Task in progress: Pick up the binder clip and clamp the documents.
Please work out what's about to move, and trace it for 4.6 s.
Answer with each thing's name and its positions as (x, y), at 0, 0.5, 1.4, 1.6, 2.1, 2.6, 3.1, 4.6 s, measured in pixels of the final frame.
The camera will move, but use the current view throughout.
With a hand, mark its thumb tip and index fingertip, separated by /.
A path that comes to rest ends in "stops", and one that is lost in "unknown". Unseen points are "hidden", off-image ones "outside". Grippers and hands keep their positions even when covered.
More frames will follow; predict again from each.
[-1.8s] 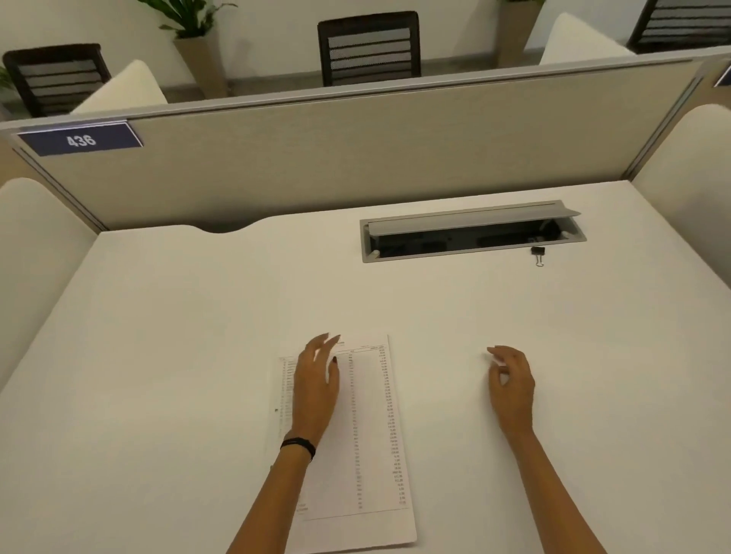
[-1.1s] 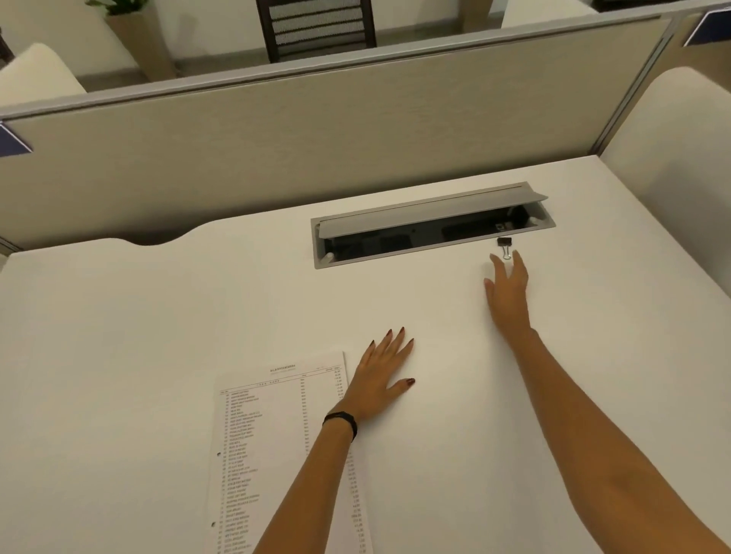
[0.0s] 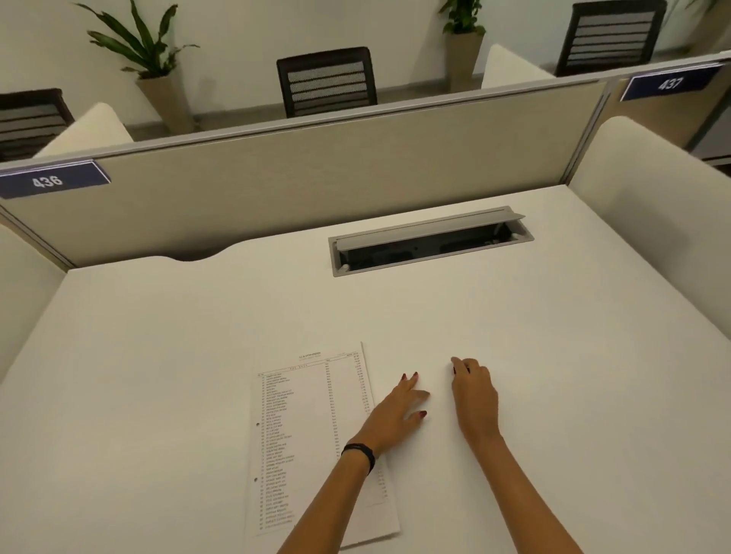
black binder clip: (455, 368) (443, 395) (400, 398) (400, 401) (395, 398) (381, 387) (382, 396) (332, 417)
left hand: (425, 408)/(428, 386) (435, 418)/(446, 404) (392, 424)/(399, 407) (392, 426)/(395, 402) (378, 421)/(382, 400) (369, 409)/(367, 392) (366, 410)/(366, 406) (337, 391)/(347, 390)
right hand: (465, 380)/(459, 355) (443, 394)/(443, 383) (404, 392)/(408, 375) (403, 393)/(408, 375) (389, 398)/(399, 372) (371, 395)/(385, 360) (372, 394)/(380, 364) (346, 411)/(335, 417)

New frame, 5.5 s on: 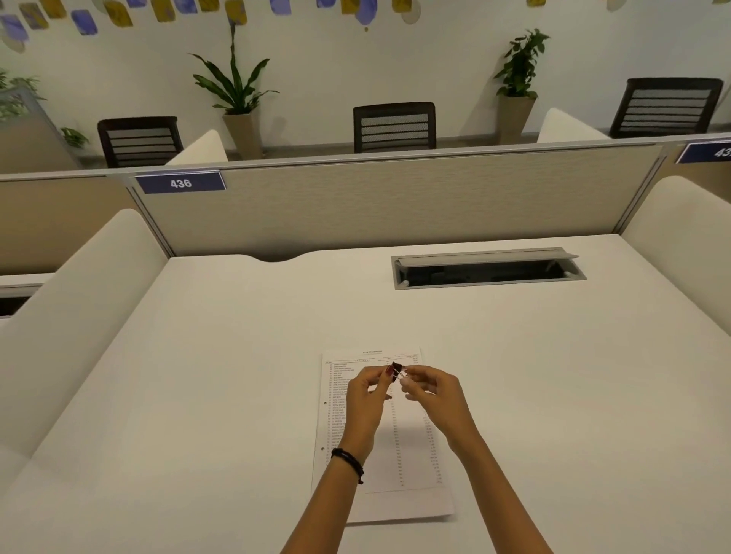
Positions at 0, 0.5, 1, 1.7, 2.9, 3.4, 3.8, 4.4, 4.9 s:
black binder clip: (396, 370) (386, 373) (384, 383) (383, 384) (378, 329) (377, 331) (384, 334) (356, 294) (323, 266)
stack of printed documents: (382, 430) (382, 430) (382, 430) (379, 422) (376, 424) (369, 427) (371, 427) (383, 391) (396, 356)
left hand: (393, 367)/(400, 365) (333, 380)/(318, 371) (336, 369)/(322, 371) (329, 348)/(334, 363) (364, 336)/(364, 348) (363, 334)/(368, 334) (370, 338)/(375, 337) (339, 301)/(352, 315) (311, 279)/(331, 294)
right hand: (401, 377)/(402, 368) (390, 379)/(392, 370) (388, 389)/(389, 379) (386, 394)/(390, 378) (384, 327)/(384, 321) (380, 329)/(382, 321) (387, 333)/(388, 319) (470, 326)/(481, 295) (442, 389)/(441, 374)

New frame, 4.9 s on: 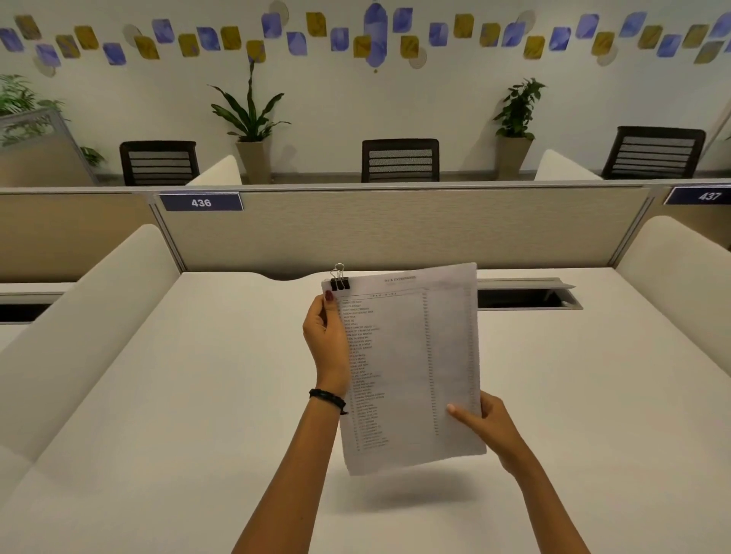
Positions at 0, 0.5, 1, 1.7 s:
black binder clip: (339, 282) (361, 257) (345, 243) (320, 264)
stack of printed documents: (407, 368) (419, 353) (399, 333) (355, 312)
left hand: (329, 293)/(347, 307) (366, 346)/(363, 344) (342, 378)/(339, 363) (312, 337)/(310, 328)
right hand: (447, 404)/(446, 390) (458, 393)/(459, 389) (443, 379)/(450, 352) (400, 355)/(400, 344)

